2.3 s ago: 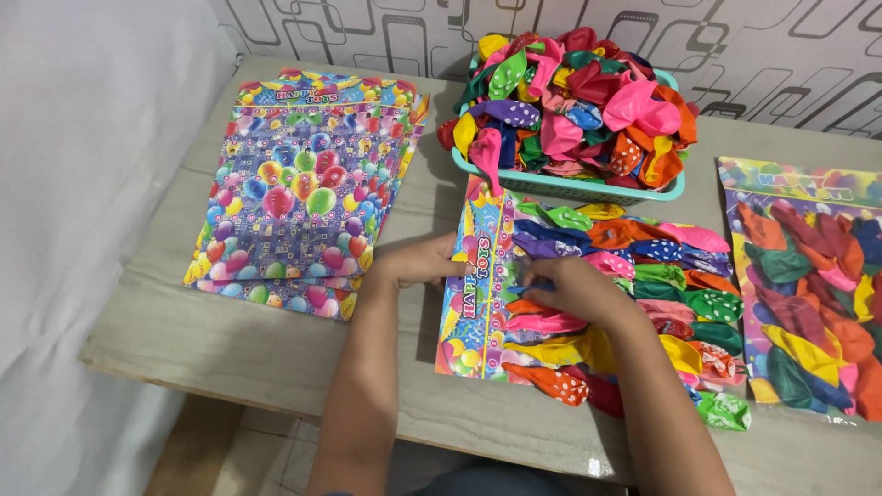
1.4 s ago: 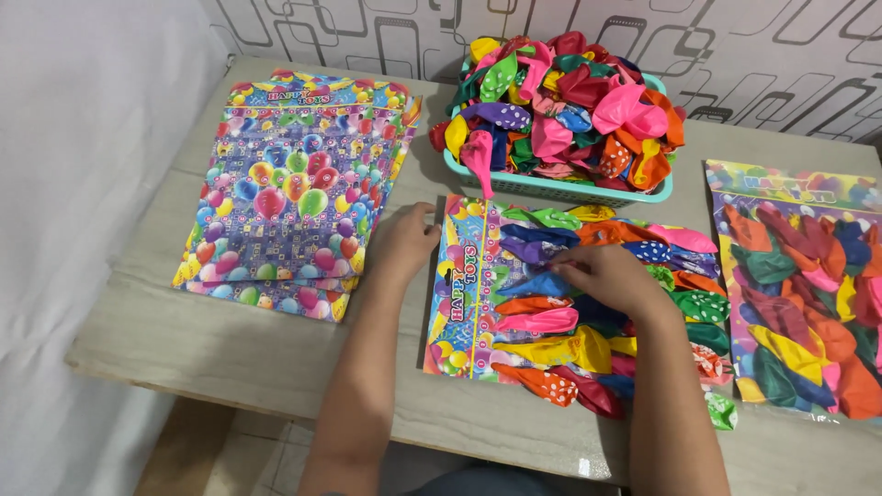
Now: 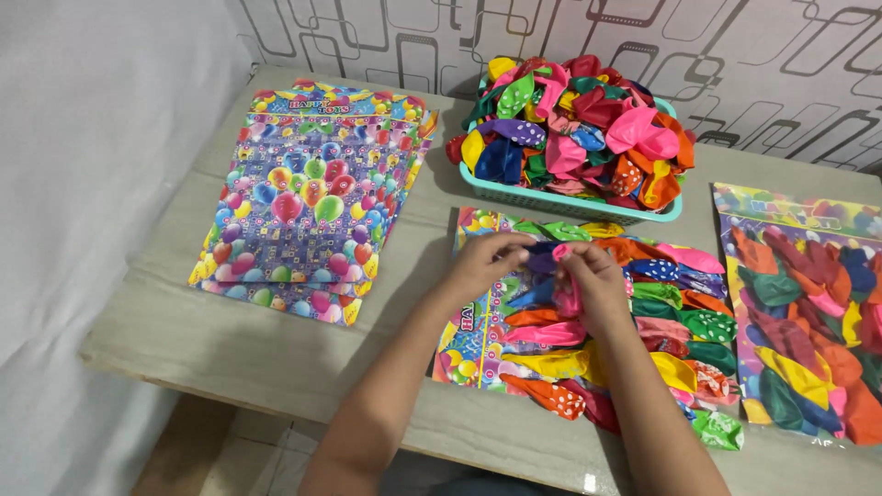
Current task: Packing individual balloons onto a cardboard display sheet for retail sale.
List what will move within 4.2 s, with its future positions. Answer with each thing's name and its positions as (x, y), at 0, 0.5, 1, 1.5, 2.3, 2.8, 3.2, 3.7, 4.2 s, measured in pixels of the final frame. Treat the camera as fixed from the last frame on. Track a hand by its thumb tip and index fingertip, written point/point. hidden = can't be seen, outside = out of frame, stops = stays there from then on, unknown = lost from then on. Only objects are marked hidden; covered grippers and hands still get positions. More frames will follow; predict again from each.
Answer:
pink balloon: (565, 282) (556, 280) (538, 262) hidden hidden hidden (546, 268) (554, 268) (554, 268)
light blue balloon: (533, 295) (533, 295) (533, 295) (533, 295) (533, 295) (533, 295) (533, 295) (533, 295) (548, 307)
left hand: (528, 255)/(536, 242) (538, 262)/(541, 258) (528, 259)/(535, 259) (477, 244)/(460, 219) (496, 257)/(498, 249) (500, 257)/(498, 251) (495, 260)/(496, 252) (482, 251)/(483, 245) (479, 254)/(484, 240)
right hand: (567, 255)/(564, 251) (550, 260)/(549, 249) (540, 269)/(539, 265) (556, 295)/(553, 288) (522, 270)/(521, 267) (521, 274)/(522, 271) (557, 277)/(551, 262) (579, 295)/(562, 290) (567, 310)/(566, 303)

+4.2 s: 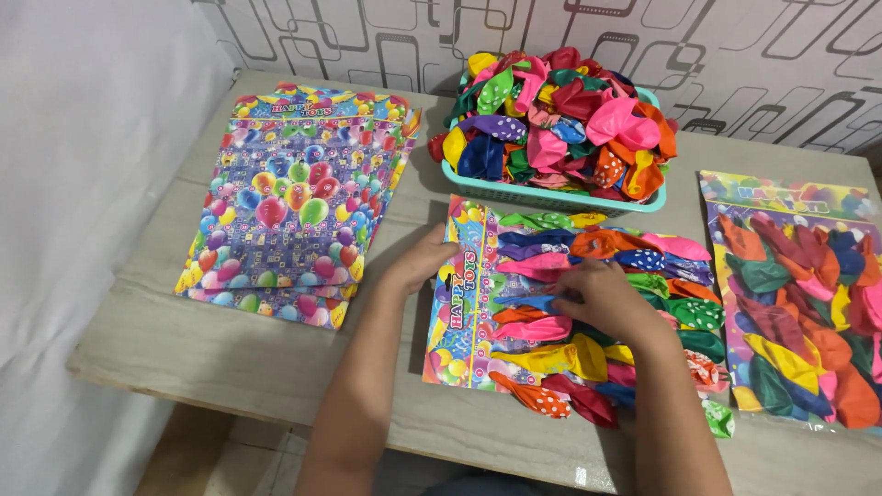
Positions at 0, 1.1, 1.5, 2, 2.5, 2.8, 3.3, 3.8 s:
green balloon: hidden (526, 158) (547, 233) (516, 252) (536, 257) (537, 261) (519, 273) (503, 284)
left hand: (463, 252)/(468, 238) (442, 217)/(449, 197) (505, 242)/(512, 214) (510, 252)/(513, 237) (520, 256)/(523, 244) (519, 264)/(521, 233) (515, 259)/(515, 237) (475, 244)/(439, 213)
right hand: (554, 305)/(553, 298) (539, 150)/(543, 145) (583, 225)/(582, 221) (577, 248)/(570, 229) (542, 264)/(536, 246) (530, 258)/(524, 247) (522, 267)/(519, 262) (508, 285)/(506, 279)

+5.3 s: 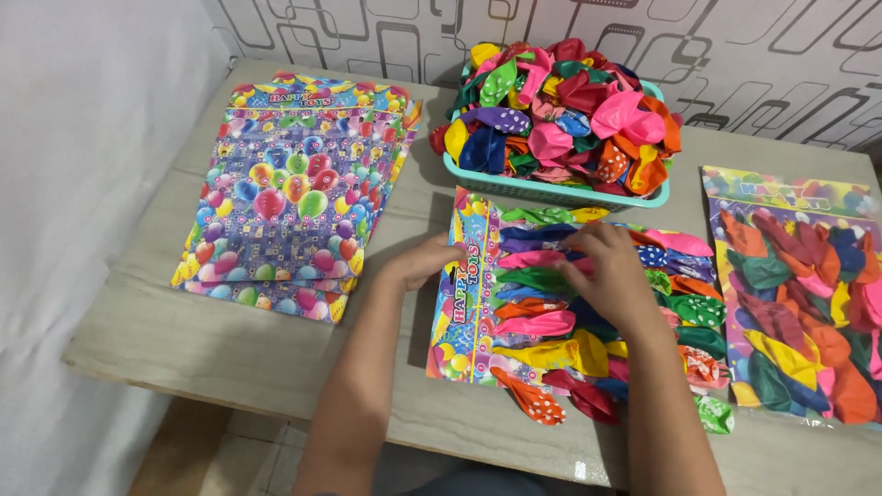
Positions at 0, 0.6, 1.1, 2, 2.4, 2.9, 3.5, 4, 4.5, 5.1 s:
Happy Toys display card filled with balloons: (573, 299) (574, 298) (580, 302) (563, 293) (582, 263) (587, 203) (599, 172) (580, 155) (566, 158) (553, 172)
pink balloon: (535, 259) (535, 259) (535, 259) (570, 261) (620, 273) (640, 218) (654, 166) (637, 127) (625, 123) (598, 132)
green balloon: (537, 281) (536, 273) (531, 271) (553, 271) (568, 249) (574, 186) (599, 141) (590, 115) (579, 115) (566, 123)
light blue balloon: (521, 293) (521, 293) (521, 293) (547, 251) (560, 230) (584, 158) (612, 109) (593, 82) (577, 84) (564, 98)
left hand: (475, 256)/(478, 247) (470, 256)/(475, 247) (477, 261)/(481, 250) (507, 224)/(537, 198) (480, 183)/(482, 141) (456, 106)/(453, 92) (489, 172)/(489, 154) (496, 171)/(488, 177) (489, 171)/(488, 173) (480, 164)/(476, 162)
right hand: (558, 266)/(562, 248) (555, 266)/(556, 249) (534, 272)/(536, 228) (600, 191)/(589, 185) (701, 176)/(681, 177) (764, 132)/(753, 129) (748, 125)/(736, 122) (718, 96)/(714, 86) (677, 155)/(675, 121) (631, 207)/(635, 188)

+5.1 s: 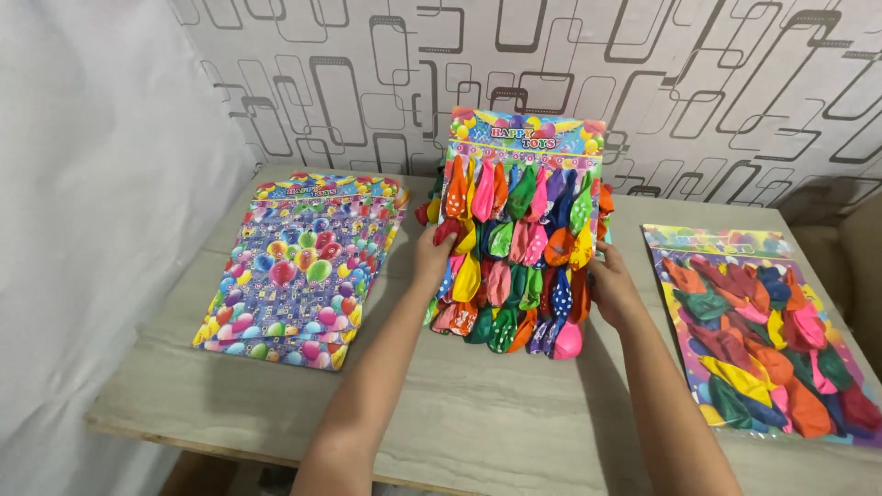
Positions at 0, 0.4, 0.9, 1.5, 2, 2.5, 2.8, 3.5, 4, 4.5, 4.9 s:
Happy Toys display card filled with balloons: (517, 234) (520, 241) (522, 242) (519, 242) (520, 248) (634, 254) (739, 287) (752, 314) (736, 323) (758, 328) (758, 328)
pink balloon: (539, 197) (541, 204) (544, 204) (535, 204) (533, 208) (649, 213) (748, 245) (769, 273) (761, 277) hidden hidden
green balloon: (521, 196) (523, 203) (525, 203) (517, 204) (515, 210) (631, 210) (728, 242) (748, 269) (741, 275) (773, 282) (773, 282)
empty Happy Toys display card: (292, 260) (292, 260) (292, 260) (292, 260) (292, 260) (292, 260) (292, 260) (292, 260) (292, 260) (370, 258) (417, 271)
left hand: (458, 232)/(454, 230) (443, 284)/(429, 263) (418, 277)/(416, 249) (454, 272)/(457, 266) (462, 287)/(449, 254) (567, 292)/(553, 251) (664, 305)/(652, 275) (694, 321)/(661, 296) (642, 315)/(627, 283) (410, 290)/(395, 261) (357, 307)/(338, 300)
right hand: (582, 257)/(584, 242) (578, 264)/(585, 251) (585, 267)/(590, 252) (581, 265)/(584, 244) (580, 285)/(594, 255) (718, 291)/(731, 262) (832, 308)/(828, 286) (856, 339)/(854, 323) (816, 314)/(816, 301) (561, 330)/(555, 319) (476, 336)/(480, 327)

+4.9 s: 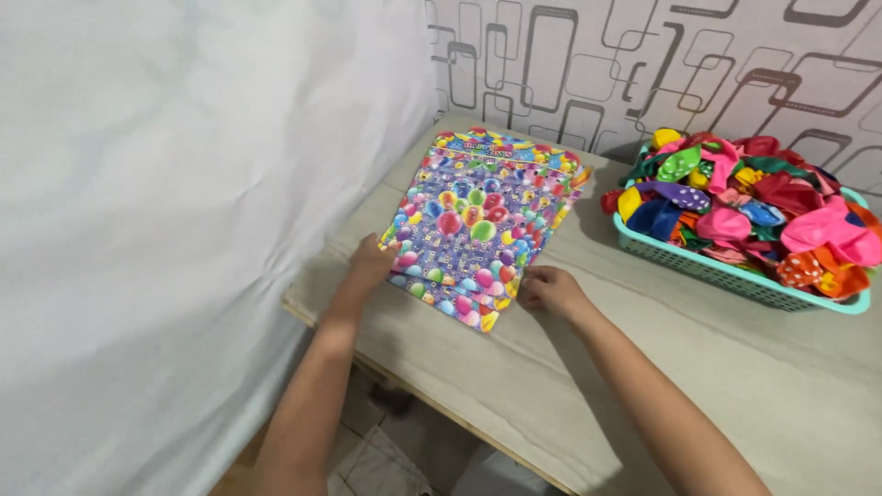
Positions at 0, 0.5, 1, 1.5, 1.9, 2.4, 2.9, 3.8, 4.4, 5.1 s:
empty Happy Toys display card: (462, 211) (449, 215) (448, 224) (542, 291) (569, 300) (565, 305) (562, 312) (556, 312) stops
left hand: (397, 243)/(376, 234) (381, 255)/(378, 243) (393, 290)/(398, 280) (400, 280)/(404, 279) (432, 312)/(426, 326) (466, 283)/(465, 264) (550, 265)/(546, 240) (510, 269)/(515, 256) (509, 270)/(514, 256) (518, 275)/(519, 256)
right hand: (523, 283)/(525, 274) (504, 273)/(518, 261) (535, 267)/(528, 252) (656, 268)/(640, 256) (676, 272)/(664, 264) (675, 276)/(663, 264) (651, 279)/(648, 272) (641, 271)/(628, 252) (636, 274)/(623, 260) (585, 252)/(574, 236)

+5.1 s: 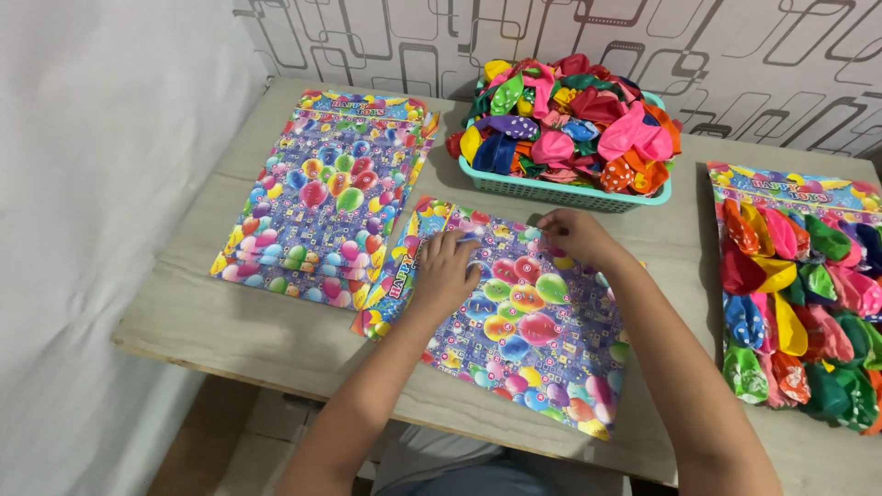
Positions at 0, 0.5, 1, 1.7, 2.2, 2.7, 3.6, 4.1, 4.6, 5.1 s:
empty Happy Toys display card: (513, 304) (505, 297) (507, 293) (507, 294) (502, 284) stops
orange polka-dot balloon: (617, 175) (617, 175) (617, 175) (617, 175) (620, 169) (592, 222) (579, 265) (598, 239) (582, 244) (578, 246)
left hand: (476, 268)/(477, 248) (493, 277)/(488, 242) (495, 274)/(488, 241) (495, 271)/(487, 241) (495, 259)/(498, 233) (559, 232)/(564, 240) (572, 261)/(588, 248) (597, 245)/(596, 230) (579, 247)/(576, 239) (571, 246)/(563, 229)
right hand: (547, 243)/(537, 227) (509, 286)/(526, 253) (505, 281)/(536, 247) (493, 301)/(523, 261) (593, 205)/(611, 186) (607, 221)/(600, 231) (589, 241)/(590, 224) (604, 240)/(605, 228) (584, 245)/(591, 238) (586, 245)/(583, 246)

